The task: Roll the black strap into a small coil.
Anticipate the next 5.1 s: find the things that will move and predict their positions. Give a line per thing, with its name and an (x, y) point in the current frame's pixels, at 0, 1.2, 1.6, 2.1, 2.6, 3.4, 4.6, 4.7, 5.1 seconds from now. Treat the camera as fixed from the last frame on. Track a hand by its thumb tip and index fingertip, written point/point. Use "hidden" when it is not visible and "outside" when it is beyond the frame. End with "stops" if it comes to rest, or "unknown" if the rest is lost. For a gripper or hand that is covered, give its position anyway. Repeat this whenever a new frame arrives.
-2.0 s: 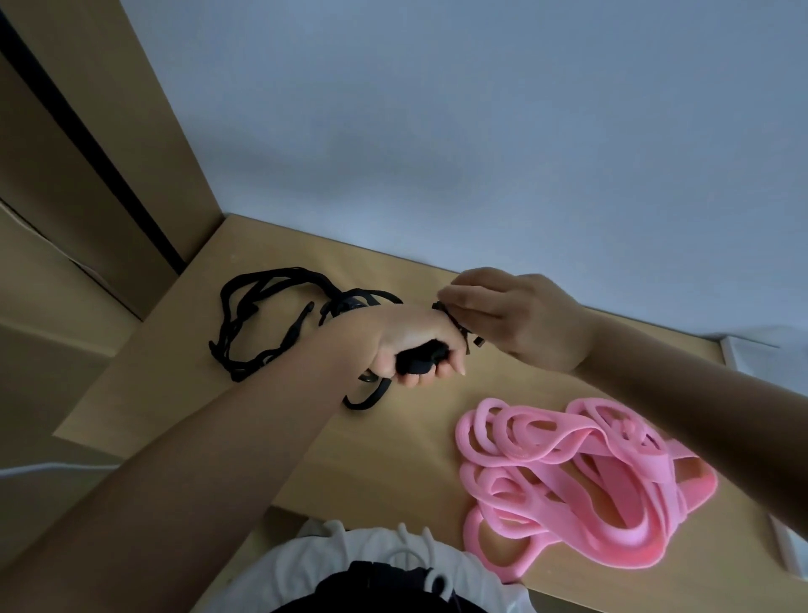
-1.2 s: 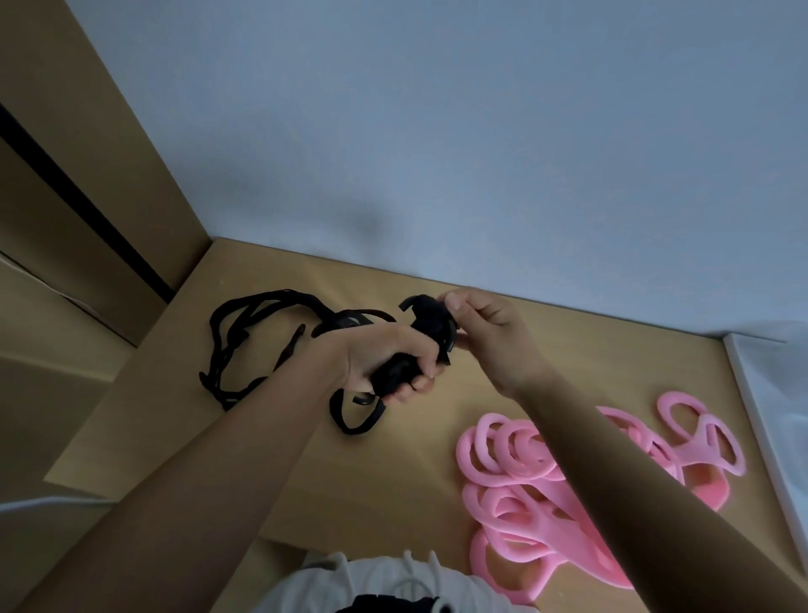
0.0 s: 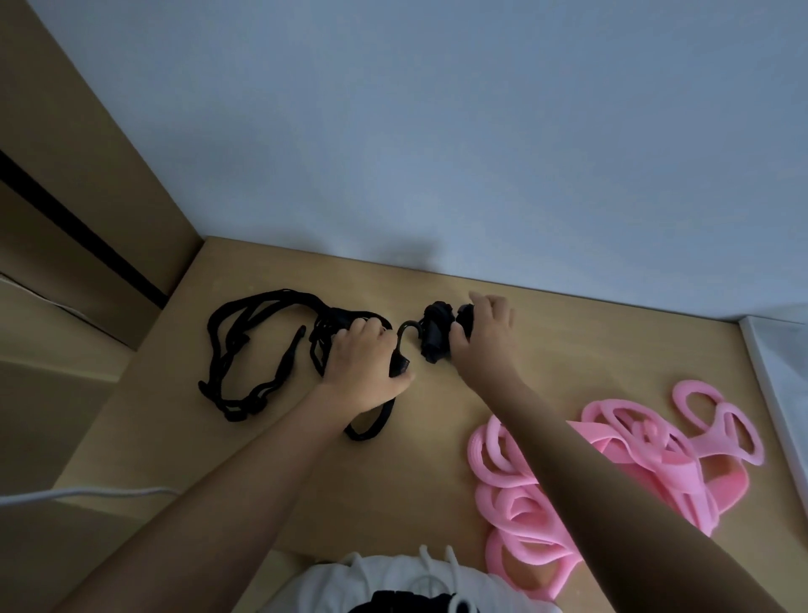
black strap with hooks: (465, 322) (473, 382) stops
black strap with hooks: (356, 354) (340, 214) (341, 156) (404, 155) (346, 82) (382, 135) (368, 212) (367, 203) (394, 147)
left hand: (415, 363)/(391, 339) (386, 125)/(394, 91) outside (423, 54)/outside (328, 144)/(326, 188) (433, 154)/(412, 176) (333, 209)/(315, 231) (362, 222)/(380, 186) (386, 173)/(369, 190)
right hand: (459, 320)/(472, 292) outside outside outside outside outside (369, 198)/(385, 221) (364, 202)/(387, 220) (425, 185)/(436, 202)

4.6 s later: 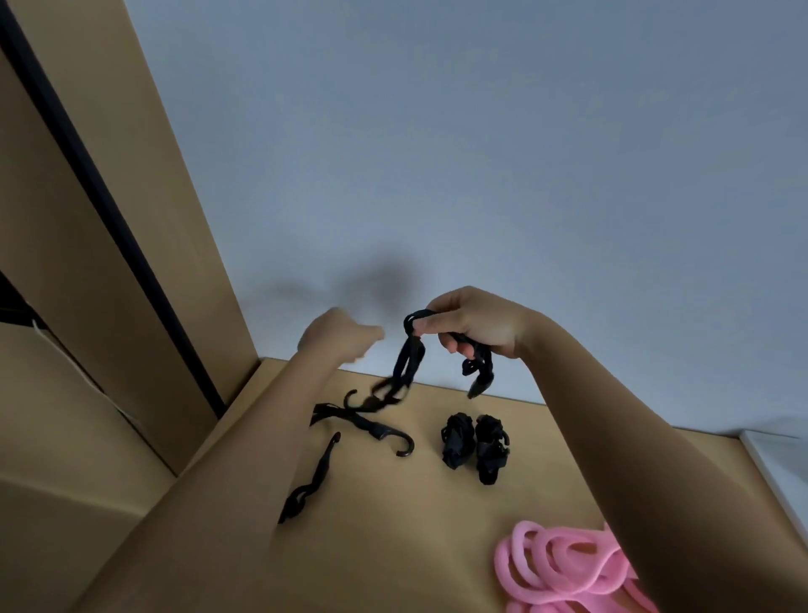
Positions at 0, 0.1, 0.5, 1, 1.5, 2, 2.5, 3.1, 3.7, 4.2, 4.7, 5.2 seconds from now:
black strap with hooks: (417, 331) (417, 326) (432, 295) (455, 320) (458, 298) (431, 309) (435, 416) (400, 433) (412, 402) (425, 407) (444, 420) (467, 468)
left hand: (382, 333)/(367, 349) (404, 341)/(416, 317) (422, 309)/(414, 319) (452, 282)/(440, 281) (451, 249)/(433, 253) (392, 254)/(386, 264) (401, 374)/(385, 322) (430, 395)/(418, 388) (429, 355)/(429, 352) (441, 320)/(445, 337) (444, 340)/(460, 377) (429, 449)/(469, 372)
right hand: (413, 324)/(423, 338) (410, 326)/(426, 337) (448, 316)/(456, 327) (421, 371)/(414, 361) (406, 364)/(416, 354) (425, 387)/(434, 374) (456, 404)/(456, 402) (437, 382)/(427, 357) (426, 373)/(437, 403) (440, 339)/(410, 355) (413, 397)/(417, 413) (426, 454)/(423, 449)

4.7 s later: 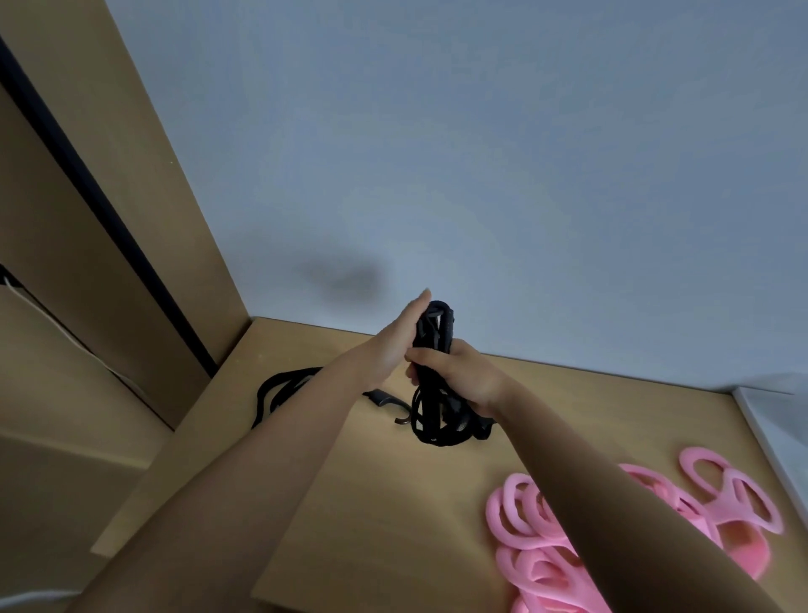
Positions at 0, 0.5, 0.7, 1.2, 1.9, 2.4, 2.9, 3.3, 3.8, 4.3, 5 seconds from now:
black strap with hooks: (437, 377) (460, 424) (452, 422) (424, 361) (430, 344) (436, 354) (412, 352) (435, 364) (476, 357) (455, 354) (451, 393)
left hand: (438, 295)/(455, 333) (422, 405)/(464, 329) (410, 404)/(415, 378) (392, 372)/(395, 370) (386, 349)/(381, 354) (396, 356)/(393, 359) (377, 353)/(374, 358) (407, 388)/(408, 394) (484, 400)/(467, 394) (460, 373)/(434, 373) (437, 393)/(432, 405)
right hand: (406, 354)/(409, 370) (418, 410)/(415, 406) (417, 408)/(411, 402) (415, 378)/(429, 347) (461, 354)/(468, 367) (436, 356)/(435, 353) (417, 368)/(422, 368) (430, 363)/(441, 362) (464, 323)/(473, 325) (467, 378)/(459, 378) (475, 388)/(462, 385)

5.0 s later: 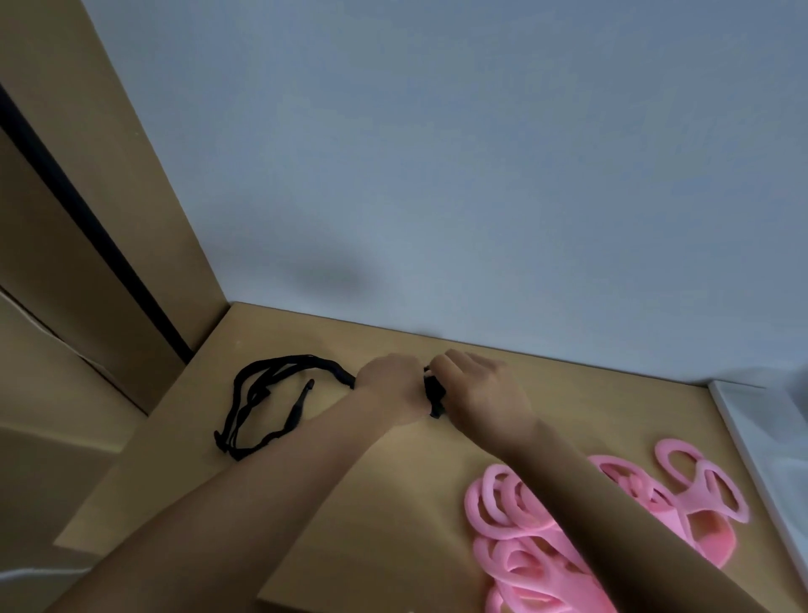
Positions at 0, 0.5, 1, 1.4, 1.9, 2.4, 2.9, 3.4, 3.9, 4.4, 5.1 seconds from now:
black strap with hooks: (433, 386) (465, 405) (460, 414) (466, 420) (428, 367) (409, 342) (432, 357) (424, 337) (431, 372) (458, 350) (405, 361)
left hand: (419, 385)/(413, 397) (447, 424)/(436, 411) (440, 421)/(425, 419) (453, 423)/(426, 420) (432, 383)/(408, 380) (411, 368)/(389, 368) (432, 399)/(427, 389) (430, 370)/(423, 373) (466, 403)/(430, 372) (418, 381)/(434, 357) (341, 391)/(352, 375)
right hand: (457, 382)/(444, 378) (479, 377)/(478, 372) (464, 389)/(469, 380) (461, 426)/(460, 414) (452, 374)/(441, 359) (448, 350)/(416, 306) (453, 375)/(436, 332) (423, 337)/(431, 325) (445, 373)/(438, 359) (449, 362)/(452, 365) (403, 370)/(416, 359)

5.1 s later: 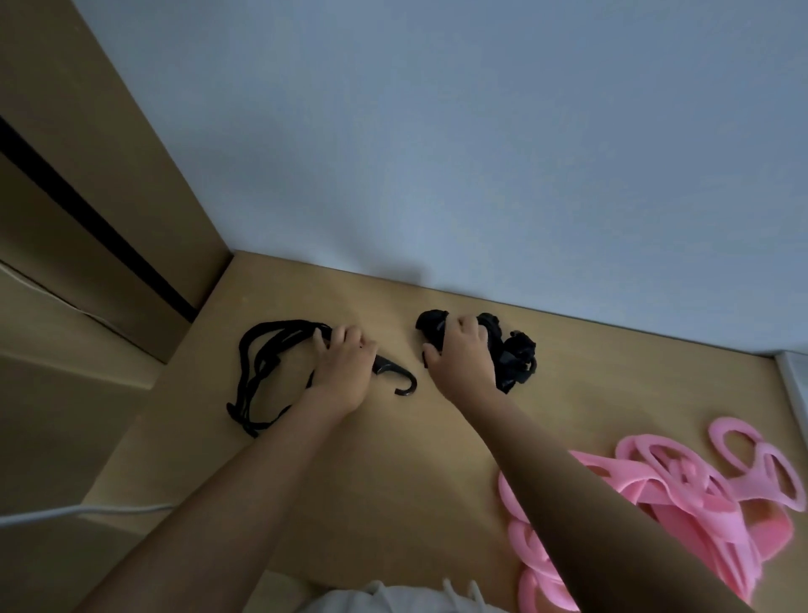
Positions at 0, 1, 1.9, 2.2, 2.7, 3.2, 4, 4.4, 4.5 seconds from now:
black strap with hooks: (436, 331) (446, 367) stops
black strap with hooks: (270, 363) (424, 253) (459, 181) (414, 159) (489, 153) (477, 140) (470, 206) (434, 187) (416, 188)
left hand: (361, 358)/(372, 338) (429, 251)/(405, 249) (436, 219)/(418, 259) (333, 186)/(353, 197) (470, 131)/(469, 135) (451, 151)/(444, 182) (479, 83)/(514, 82) (388, 35)/(412, 6) (357, 43)/(381, 15)
right hand: (431, 338)/(446, 324) (516, 286)/(503, 273) (703, 17)/outside (628, 169)/(623, 132) (467, 248)/(480, 185) (490, 158)/(484, 160) (423, 207)/(404, 222) (410, 304)/(414, 271) (405, 303)/(403, 281)

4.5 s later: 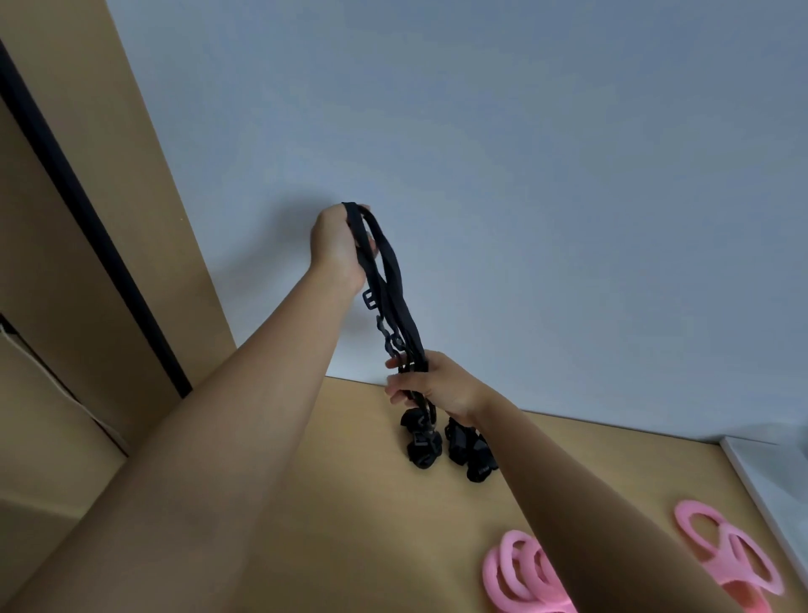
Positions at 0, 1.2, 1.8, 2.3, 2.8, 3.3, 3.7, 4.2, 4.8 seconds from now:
black strap with hooks: (391, 303) (434, 381) (403, 415) (408, 418) (406, 388) (415, 405) (424, 408) (427, 400) (425, 385)
left hand: (356, 228)/(370, 216) (454, 400)/(449, 362) (445, 400)/(445, 390) (447, 372)/(443, 374) (406, 316)/(398, 323) (426, 359)/(398, 400) (434, 379)/(417, 407) (447, 444)/(427, 420) (386, 387)/(386, 387)
right hand: (387, 385)/(386, 369) (448, 405)/(439, 392) (454, 383)/(465, 368) (438, 347)/(444, 324) (398, 436)/(398, 424) (431, 385)/(427, 355) (442, 393)/(434, 364) (444, 402)/(440, 378) (442, 400)/(441, 347)

